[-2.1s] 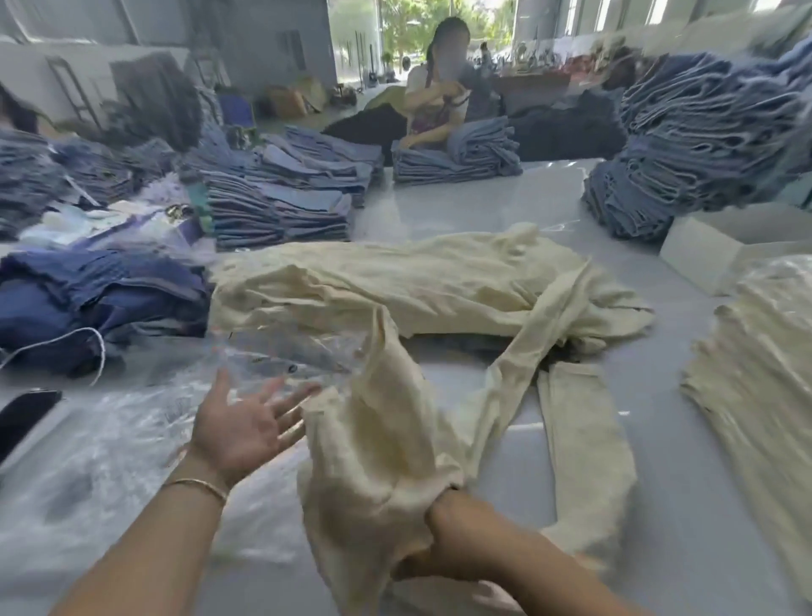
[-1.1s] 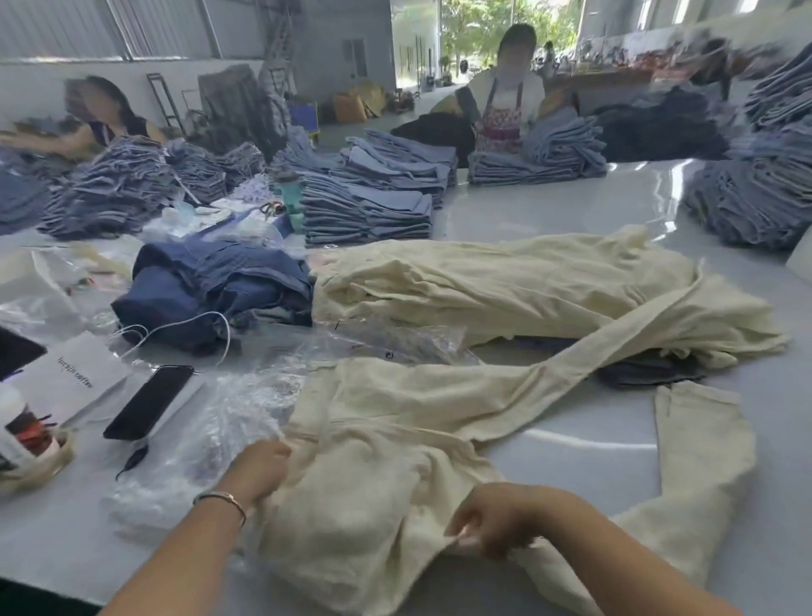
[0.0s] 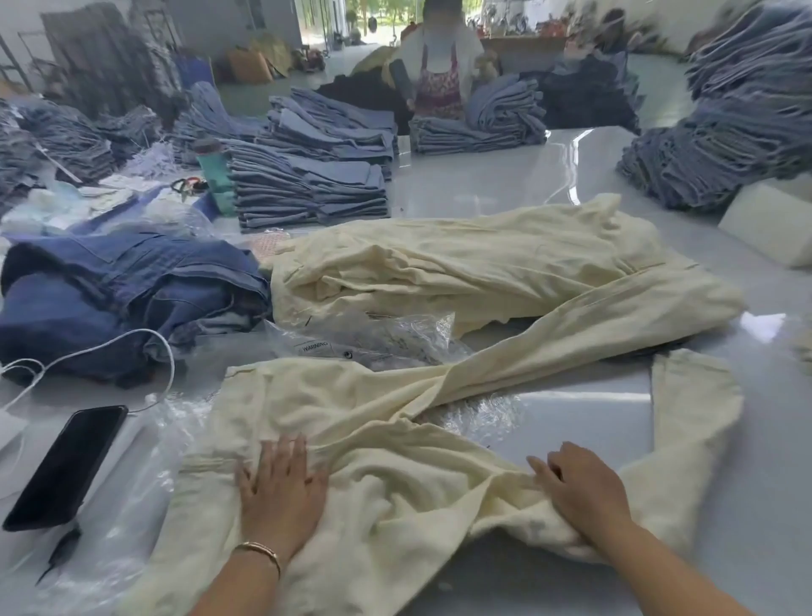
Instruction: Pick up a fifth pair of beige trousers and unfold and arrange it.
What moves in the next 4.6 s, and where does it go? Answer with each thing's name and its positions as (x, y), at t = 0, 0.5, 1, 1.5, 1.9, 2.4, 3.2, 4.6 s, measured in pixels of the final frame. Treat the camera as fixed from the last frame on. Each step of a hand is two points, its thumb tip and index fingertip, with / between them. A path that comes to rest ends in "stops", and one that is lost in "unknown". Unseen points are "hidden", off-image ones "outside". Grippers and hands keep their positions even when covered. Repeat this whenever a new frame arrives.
beige trousers: (393, 464) (455, 466) (483, 457) (564, 457) (564, 466) (552, 481) (577, 463) (494, 448)
left hand: (318, 454)/(298, 423) (457, 427)/(441, 420) (635, 536)/(592, 487) (642, 465)/(627, 447) (598, 538)/(599, 537) (683, 562)/(648, 525) (622, 560)/(640, 507) (437, 394)/(431, 363)
right hand: (532, 453)/(558, 488) (702, 467)/(672, 441) (741, 445)/(725, 436) outside/(802, 372) (800, 425)/(802, 384) (761, 463)/(729, 456) outside (698, 438)/(704, 408)

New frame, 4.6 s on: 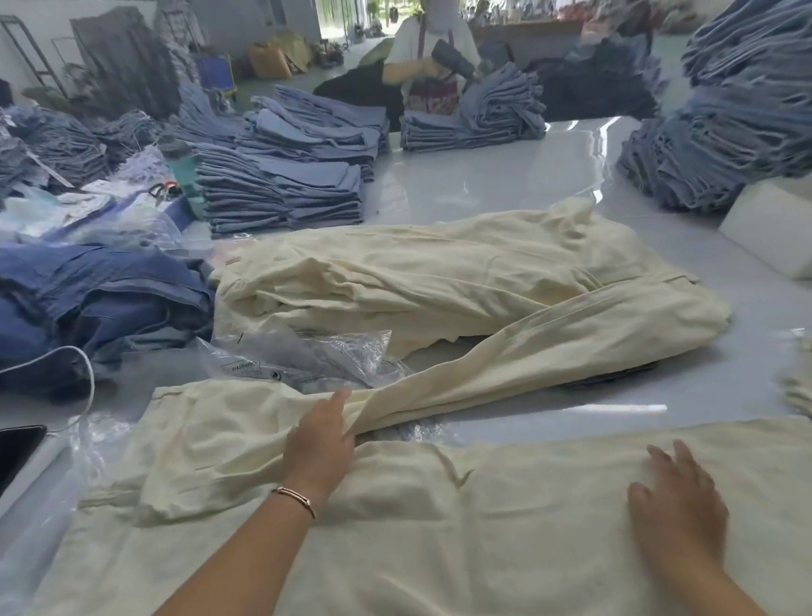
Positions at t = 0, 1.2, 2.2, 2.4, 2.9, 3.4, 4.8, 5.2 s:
beige trousers: (406, 489) (467, 451) (447, 406) (471, 410) (461, 427) (465, 467) (353, 436) (353, 432)
left hand: (349, 426)/(348, 391) (401, 392)/(394, 394) (379, 320)/(367, 294) (456, 387)/(446, 368) (443, 447)/(429, 470) (443, 506)/(437, 474) (233, 389)/(234, 365) (201, 394)/(203, 381)
right hand: (640, 488)/(653, 451) (575, 388)/(581, 365) (661, 310)/(670, 277) (598, 385)/(600, 361) (664, 390)/(644, 388) (570, 434)/(563, 398) (371, 353)/(345, 315) (379, 339)/(374, 333)

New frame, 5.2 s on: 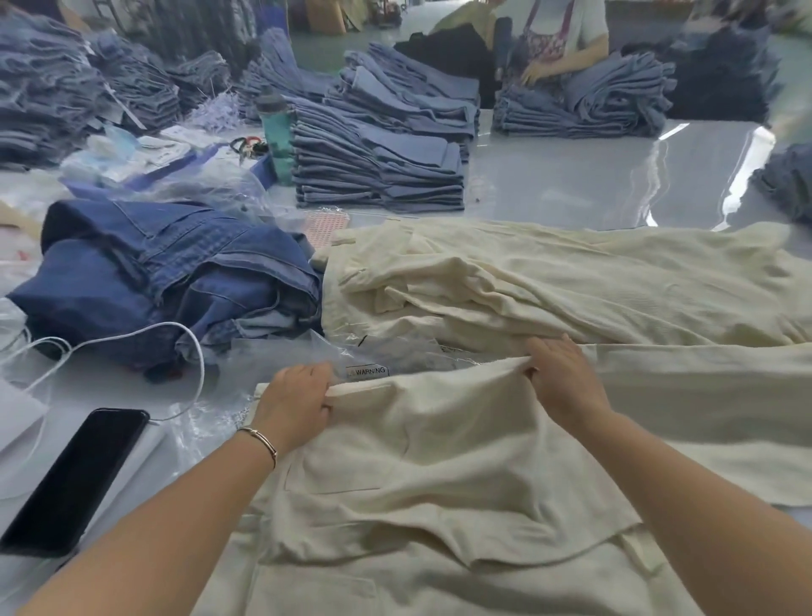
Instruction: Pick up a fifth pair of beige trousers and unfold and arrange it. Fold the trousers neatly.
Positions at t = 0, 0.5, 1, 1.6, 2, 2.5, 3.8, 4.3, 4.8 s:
beige trousers: (507, 483) (568, 590) outside outside outside outside outside outside outside
left hand: (320, 402)/(323, 387) (251, 455)/(246, 453) outside outside/(206, 614) outside/(290, 583) outside outside outside outside
right hand: (537, 370)/(528, 361) (701, 422)/(722, 427) outside outside outside outside outside outside outside

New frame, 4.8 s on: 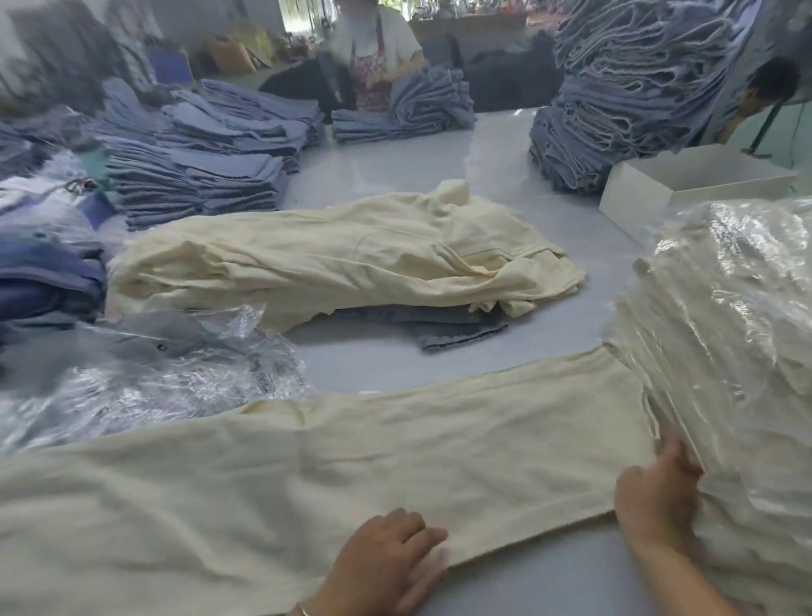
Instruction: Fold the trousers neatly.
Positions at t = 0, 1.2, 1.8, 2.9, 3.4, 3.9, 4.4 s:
beige trousers: (292, 489) (299, 463) (295, 456) (309, 458) (310, 450) (303, 451) (299, 439)
left hand: (442, 569)/(440, 547) (167, 395)/(153, 400) (171, 410)/(167, 411) (222, 383)/(221, 385) (215, 389)/(228, 395) (183, 396)/(191, 405) (206, 369)/(179, 376)
right hand: (641, 472)/(665, 436) (399, 363)/(400, 368) (376, 365)/(393, 362) (357, 403)/(381, 385) (372, 364)/(396, 366) (373, 371)/(401, 370) (396, 357)/(420, 363)

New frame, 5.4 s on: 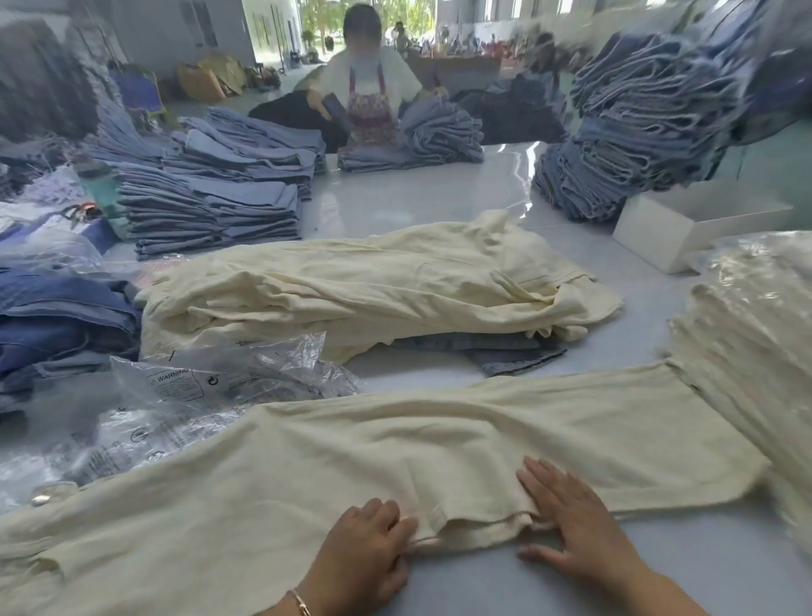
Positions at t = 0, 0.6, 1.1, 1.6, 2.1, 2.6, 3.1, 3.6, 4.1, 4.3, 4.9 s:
beige trousers: (368, 476) (371, 498) (432, 492) (443, 507) (458, 492) (460, 492) (359, 518) (253, 531) (269, 538) (281, 533) (261, 531)
left hand: (398, 572)/(405, 546) (420, 555)/(404, 526) (461, 569)/(462, 539) (440, 595)/(455, 570) (589, 503)/(573, 497) (589, 496)/(584, 492) (304, 415)/(370, 423) (286, 530)/(292, 512) (153, 569)/(143, 583) (27, 611)/outside outside
right hand: (517, 538)/(533, 497) (584, 529)/(564, 490) (601, 565)/(598, 540) (625, 551)/(626, 543) (721, 496)/(730, 498) (707, 450)/(711, 467) (382, 460)/(373, 446) (359, 478)/(370, 436) (274, 527)/(287, 471) (251, 537)/(277, 475) (240, 541)/(267, 474)

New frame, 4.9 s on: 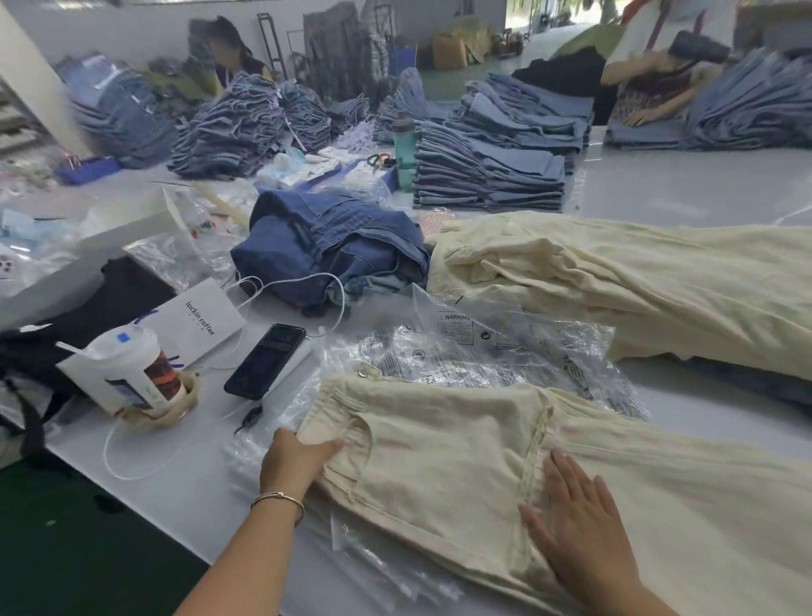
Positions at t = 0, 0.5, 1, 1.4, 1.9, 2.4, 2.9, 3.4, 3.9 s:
beige trousers: (539, 495) (618, 526) (779, 563) (740, 561) (698, 527) (724, 520) (694, 521) (721, 550) outside
left hand: (345, 438)/(306, 439) (452, 385)/(437, 380) (777, 506)/(762, 487) (650, 461)/(645, 448) (624, 393)/(605, 397) (698, 471)/(685, 439) (649, 468)/(625, 422) (634, 510)/(592, 484) (705, 556)/(645, 495)
right hand: (522, 494)/(548, 444) (583, 439)/(572, 426) outside outside outside (794, 512)/(792, 453) (752, 517)/(772, 474) (800, 548)/outside outside

